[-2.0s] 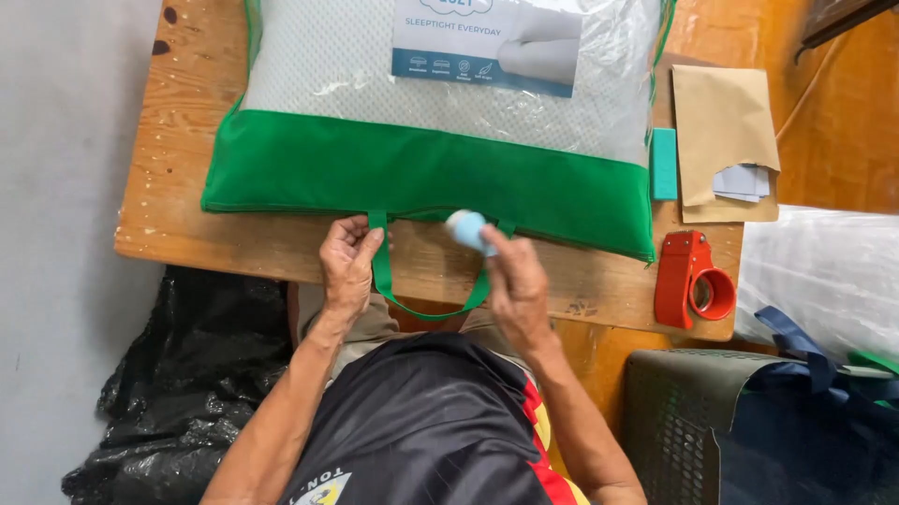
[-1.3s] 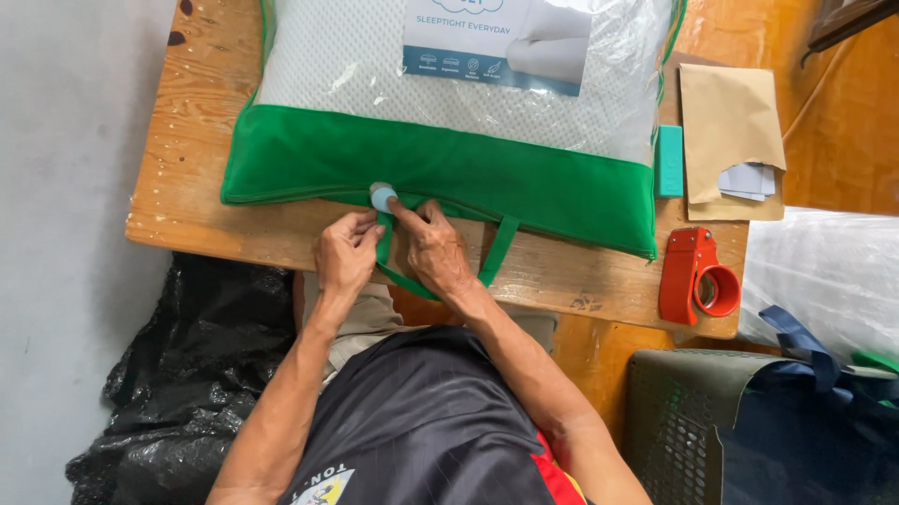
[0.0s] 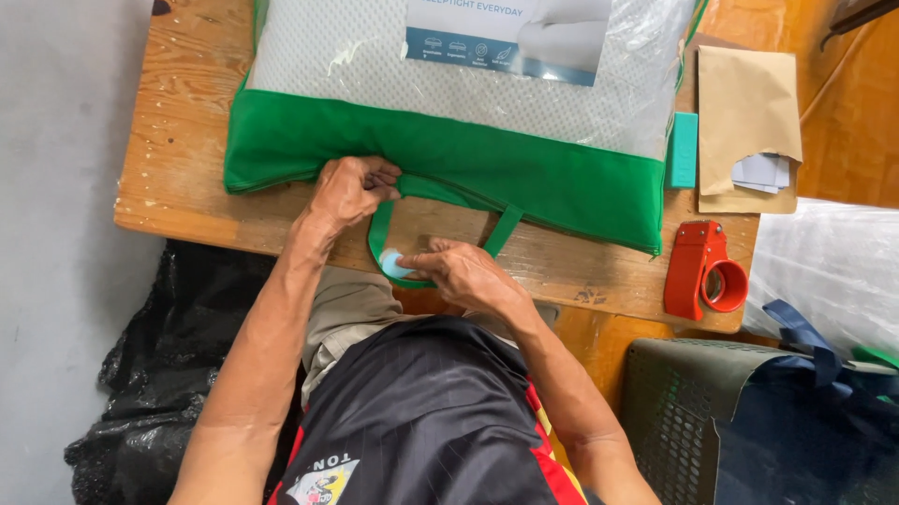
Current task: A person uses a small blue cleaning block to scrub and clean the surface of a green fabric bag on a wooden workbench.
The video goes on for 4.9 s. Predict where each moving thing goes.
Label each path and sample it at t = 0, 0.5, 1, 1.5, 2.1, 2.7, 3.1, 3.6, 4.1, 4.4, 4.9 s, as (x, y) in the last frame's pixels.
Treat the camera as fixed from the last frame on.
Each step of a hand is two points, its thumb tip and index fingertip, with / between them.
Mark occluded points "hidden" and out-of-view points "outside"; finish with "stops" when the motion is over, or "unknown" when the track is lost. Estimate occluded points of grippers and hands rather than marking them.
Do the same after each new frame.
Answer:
small light blue scrub brush: (396, 264) (400, 276) (410, 299) (430, 243) (417, 256) (412, 241) (388, 186) (413, 207) (425, 218) (443, 258) (502, 244)
left hand: (394, 195)/(398, 177) (391, 215)/(399, 198) (414, 232)/(406, 193) (436, 281)/(400, 180) (436, 291)/(395, 176) (435, 285)/(400, 217) (441, 296)/(420, 259) (381, 237)/(383, 213) (378, 232)/(380, 203) (410, 221)/(393, 190) (430, 249)/(421, 240)
right hand: (429, 271)/(405, 267) (436, 272)/(434, 279) (440, 298)/(450, 297) (447, 245)/(448, 244) (431, 259)/(444, 260) (428, 246)/(437, 246) (404, 198)/(407, 197) (430, 219)/(422, 207) (443, 233)/(432, 233) (463, 277)/(449, 260) (513, 264)/(512, 242)

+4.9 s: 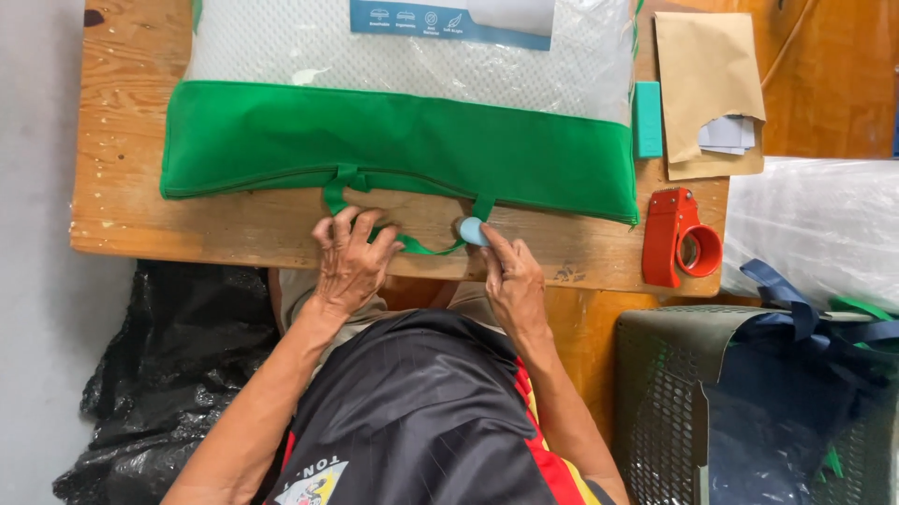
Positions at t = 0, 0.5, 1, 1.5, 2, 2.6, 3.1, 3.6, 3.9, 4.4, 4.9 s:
small light blue scrub brush: (473, 231) (468, 237) (435, 259) (403, 256) (398, 256) (444, 229) (452, 220) (455, 219) (440, 233) (445, 228) (450, 224)
left hand: (401, 243)/(391, 235) (393, 256)/(383, 248) (396, 275)/(381, 263) (381, 260)/(368, 257) (379, 264)/(363, 261) (380, 265)/(365, 259) (382, 267)/(384, 247) (424, 241)/(420, 238) (423, 244)/(418, 242) stops
right hand: (487, 251)/(483, 228) (481, 255)/(475, 233) (451, 277)/(442, 256) (423, 271)/(409, 254) (416, 270)/(403, 254) (459, 249)/(452, 229) (464, 238)/(458, 221) (477, 237)/(459, 222) (451, 252)/(446, 236) (452, 245)/(451, 229) (461, 240)/(461, 227)

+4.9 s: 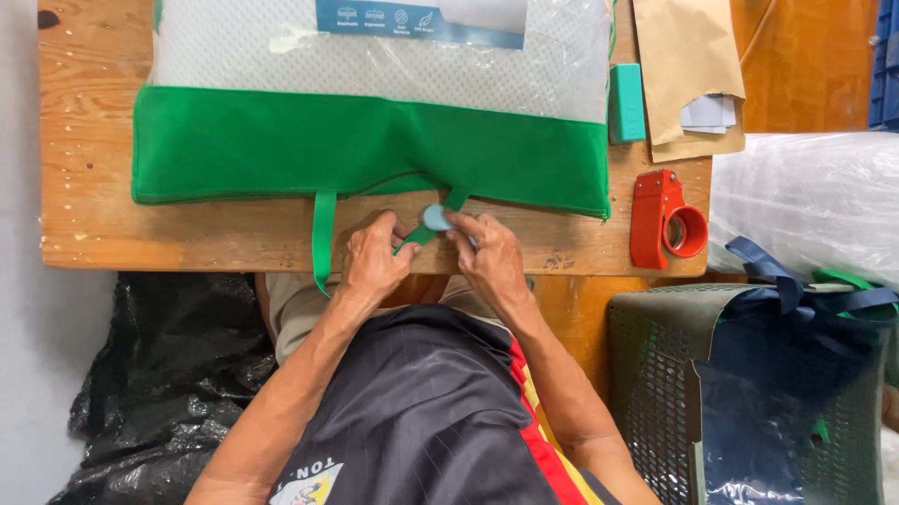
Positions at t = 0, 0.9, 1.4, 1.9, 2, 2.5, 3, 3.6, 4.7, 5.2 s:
small light blue scrub brush: (437, 219) (548, 124) (546, 113) (421, 60) (443, 96) (447, 84) (481, 147) (486, 148) (404, 24) (409, 27)
green and clear bag with pillow: (377, 77) (393, 70) (386, 61) (381, 62) (378, 64) (378, 66) (378, 62) (384, 63) (382, 38) (380, 32)
left hand: (413, 247)/(404, 237) (392, 143)/(389, 155) (402, 22)/(415, 23) (405, 19)/(407, 24) (405, 17)/(405, 21) (405, 11)/(398, 21) (407, 1)/(406, 13) (405, 2)/(405, 15) (389, 0)/(411, 18) outside
right hand: (448, 235)/(448, 221) (553, 149)/(564, 123) (551, 138)/(564, 110) (465, 84)/(436, 51) (477, 116)/(453, 87) (481, 99)/(458, 71) (499, 164)/(489, 143) (500, 168)/(503, 149) (444, 58)/(416, 11) (432, 51)/(422, 15)

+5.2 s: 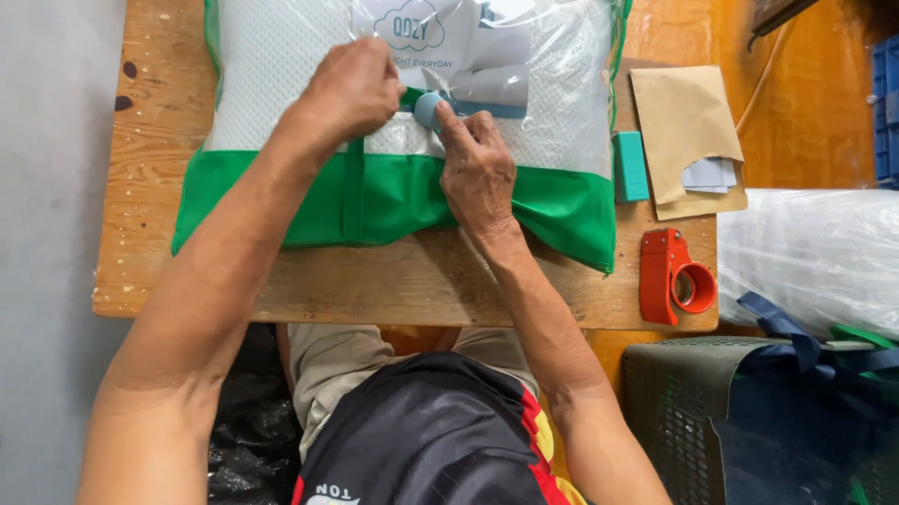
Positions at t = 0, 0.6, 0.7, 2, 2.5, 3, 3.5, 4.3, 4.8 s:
small light blue scrub brush: (430, 111) (430, 107) (437, 109) (381, 68) (483, 259) (541, 306) (603, 283) (618, 260) (590, 236)
green and clear bag with pillow: (405, 112) (400, 103) (398, 102) (400, 102) (402, 106) (446, 123) (467, 113) (467, 110) (446, 106)
left hand: (399, 82)/(390, 83) (368, 46)/(384, 34) (374, 51)/(384, 33) (371, 61)/(357, 33) (365, 78)/(406, 76) (461, 365)/(479, 382) (555, 189)/(588, 186) (472, 274)/(482, 285) (558, 121)/(564, 111)
right hand: (449, 129)/(442, 102) (448, 129)/(441, 99) (456, 132)/(451, 101) (416, 83)/(389, 62) (499, 274)/(488, 247) (549, 327)/(551, 301) (600, 307)/(612, 286) (617, 281)/(631, 260) (590, 261)/(607, 236)

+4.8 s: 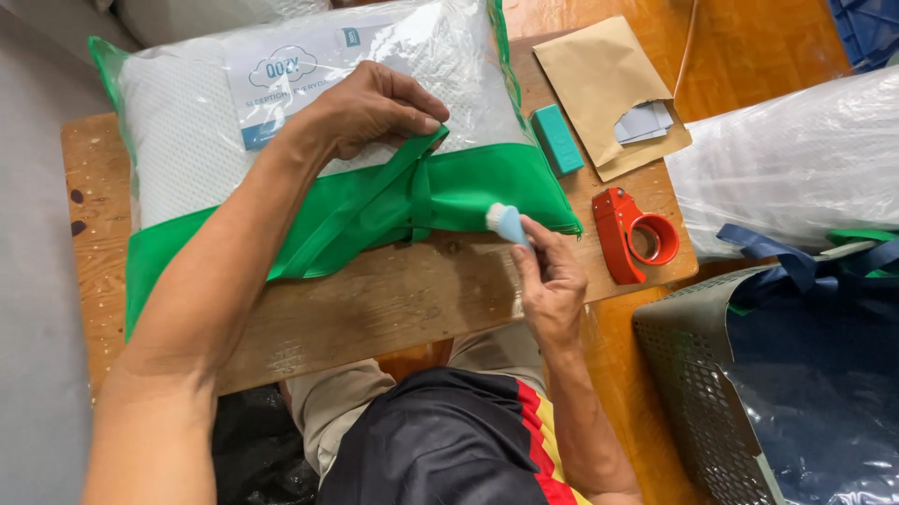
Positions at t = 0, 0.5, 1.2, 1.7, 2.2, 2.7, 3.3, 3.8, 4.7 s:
small light blue scrub brush: (508, 224) (392, 182) (427, 163) (398, 188) (360, 216) (349, 222) (440, 144) (370, 369) (434, 298)
green and clear bag with pillow: (326, 147) (323, 154) (320, 155) (324, 159) (328, 166) (328, 168) (328, 162) (328, 163) (324, 142)
left hand: (437, 127)/(443, 115) (418, 66)/(447, 130) (399, 54)/(448, 126) (395, 57)/(447, 126) (399, 64)/(446, 126) (396, 64)/(448, 127) (383, 53)/(446, 127) (448, 142)/(447, 140) (218, 174)/(185, 194)
right hand: (516, 248)/(524, 220) (414, 200)/(397, 173) (441, 184)/(438, 156) (414, 210)/(408, 184) (379, 237)/(368, 211) (378, 240)/(358, 216) (455, 165)/(448, 138) (391, 369)/(365, 357) (407, 327)/(427, 321)

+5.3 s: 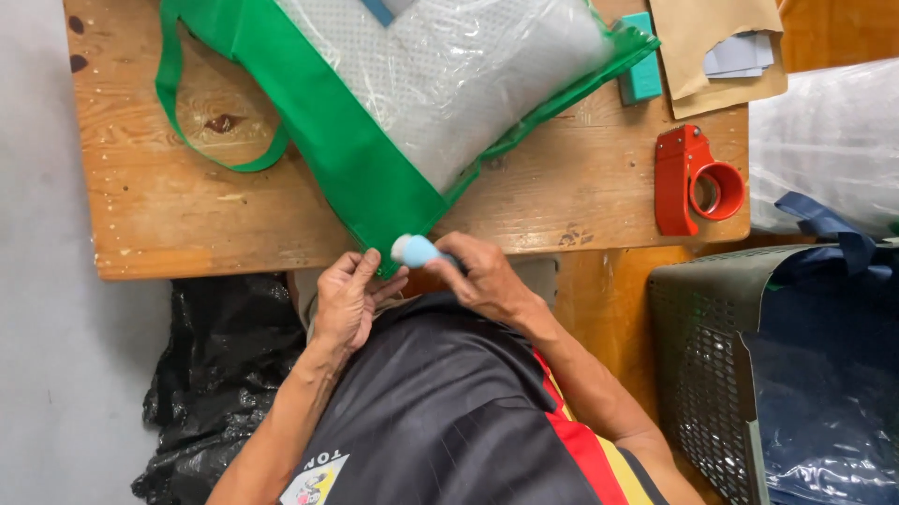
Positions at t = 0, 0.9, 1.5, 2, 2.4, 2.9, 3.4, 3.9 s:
small light blue scrub brush: (417, 252) (402, 254) (428, 214) (399, 241) (407, 235) (461, 191) (463, 190) (421, 216)
green and clear bag with pillow: (414, 70) (410, 76) (407, 79) (405, 77) (406, 71) (392, 81) (391, 82) (380, 84)
left hand: (375, 254)/(376, 267) (379, 254)/(371, 251) (370, 255)/(362, 238) (387, 240)/(384, 224) (389, 237)/(394, 219) (362, 243)/(376, 227) (390, 228)/(403, 216) (396, 218)/(405, 206)
right hand: (430, 258)/(435, 253) (408, 260)/(416, 260) (433, 226)/(442, 227) (404, 253)/(416, 254) (410, 249)/(422, 247) (463, 205)/(471, 208) (464, 205)/(474, 208) (424, 231)/(436, 231)

